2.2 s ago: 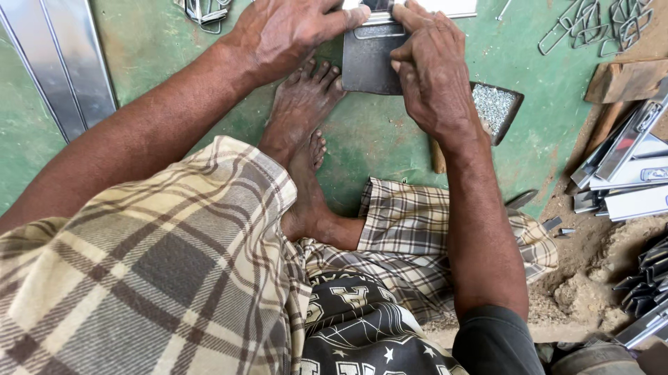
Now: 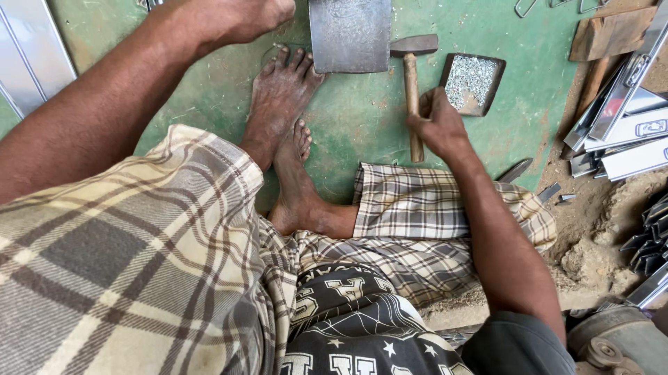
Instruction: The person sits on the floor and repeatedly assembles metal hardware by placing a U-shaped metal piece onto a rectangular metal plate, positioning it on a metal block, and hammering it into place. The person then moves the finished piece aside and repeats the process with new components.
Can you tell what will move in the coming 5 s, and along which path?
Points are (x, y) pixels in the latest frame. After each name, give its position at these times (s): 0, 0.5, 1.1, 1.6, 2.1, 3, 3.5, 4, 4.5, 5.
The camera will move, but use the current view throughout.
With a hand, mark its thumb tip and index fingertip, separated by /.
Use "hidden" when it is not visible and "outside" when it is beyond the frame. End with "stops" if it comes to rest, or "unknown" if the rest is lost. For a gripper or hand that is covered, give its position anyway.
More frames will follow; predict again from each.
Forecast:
wooden-handled hammer: (411, 89) (521, 84) (563, 140) (428, 32) (406, 12) (423, 119) (406, 144) (406, 144) (406, 144) (426, 109)
wire loop handle with bracket: hidden (349, 2) outside outside outside outside outside (364, 5) outside outside
left hand: (287, 8)/(276, 8) (286, 7)/outside (299, 10)/outside (306, 11)/outside (308, 16)/outside (306, 25)/outside (291, 25)/outside (298, 17)/(319, 11) (297, 10)/outside (292, 14)/(315, 7)
right hand: (412, 118)/(420, 105) (468, 149)/(467, 120) (467, 130)/(433, 126) (408, 76)/(420, 85) (408, 57)/(406, 72) (427, 153)/(440, 153) (451, 94)/(459, 82) (419, 88)/(419, 86) (374, 41)/(394, 5) (421, 156)/(435, 141)

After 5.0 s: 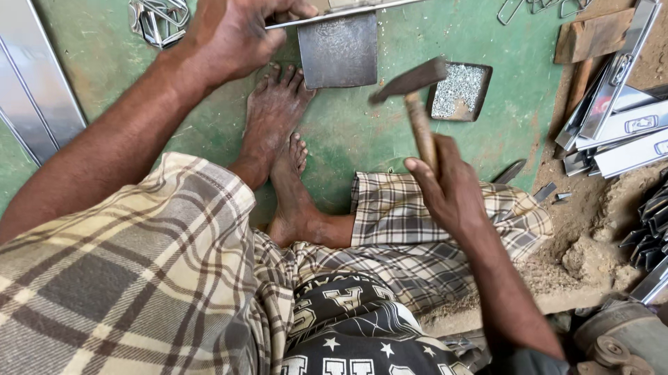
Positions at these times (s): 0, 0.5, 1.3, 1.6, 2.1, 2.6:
wooden-handled hammer: (417, 117) (421, 51) (443, 38) (571, 166) (628, 234) (428, 75)
shiny rectangular metal plate: (344, 11) (321, 0) outside outside stops
left hand: (282, 33)/(304, 26) (293, 45)/(304, 25) (300, 36)/(315, 12) stops
right hand: (416, 163)/(428, 147) (427, 120)/(407, 122) (439, 103)/(431, 103) (469, 128)/(444, 105) (555, 182)/(512, 150) (426, 112)/(433, 126)

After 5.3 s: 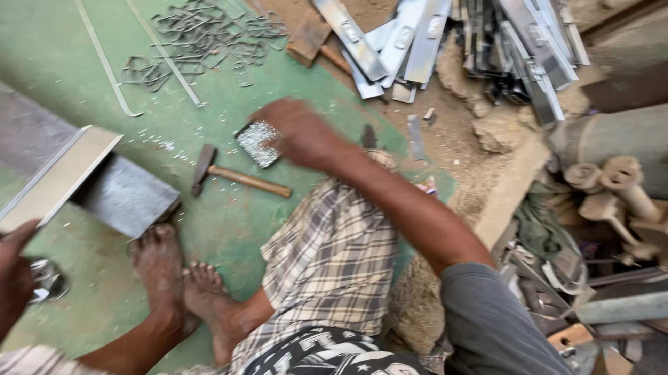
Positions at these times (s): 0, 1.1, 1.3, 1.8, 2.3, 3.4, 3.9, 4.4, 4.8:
shiny rectangular metal plate: hidden (143, 187) (137, 190) (133, 188) (135, 191) (126, 192) (134, 192) (136, 177) (127, 187)
wire loop handle with bracket: hidden (55, 264) outside (159, 196) (149, 195) (139, 182) (146, 179) (142, 179) (139, 178)
right hand: (274, 144)/(265, 116) (180, 185)/(163, 183) (174, 188)/(159, 185) (171, 201)/(141, 182) (166, 197)/(144, 182) (161, 161)/(142, 169) (174, 157)/(149, 168) (193, 159)/(177, 147) (300, 149)/(300, 140)

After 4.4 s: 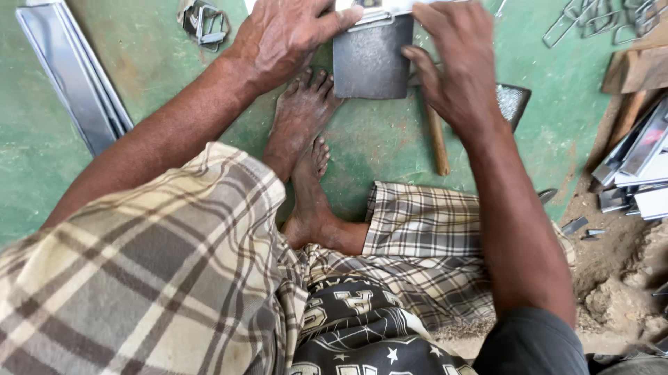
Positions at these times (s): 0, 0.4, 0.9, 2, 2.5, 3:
wooden-handled hammer: (434, 123) (434, 123) (434, 123) (434, 123) (431, 113) (495, 105)
shiny rectangular metal plate: (360, 7) (346, 10) (353, 1) (384, 7) (366, 8) outside
wire loop handle with bracket: (365, 18) (365, 15) (366, 13) (372, 2) (371, 7) (369, 12)
right hand: (419, 53)/(427, 28) (469, 127)/(478, 120) (480, 121)/(490, 121) (387, 40)/(405, 6) (424, 130)/(430, 133) (456, 139)/(454, 117)

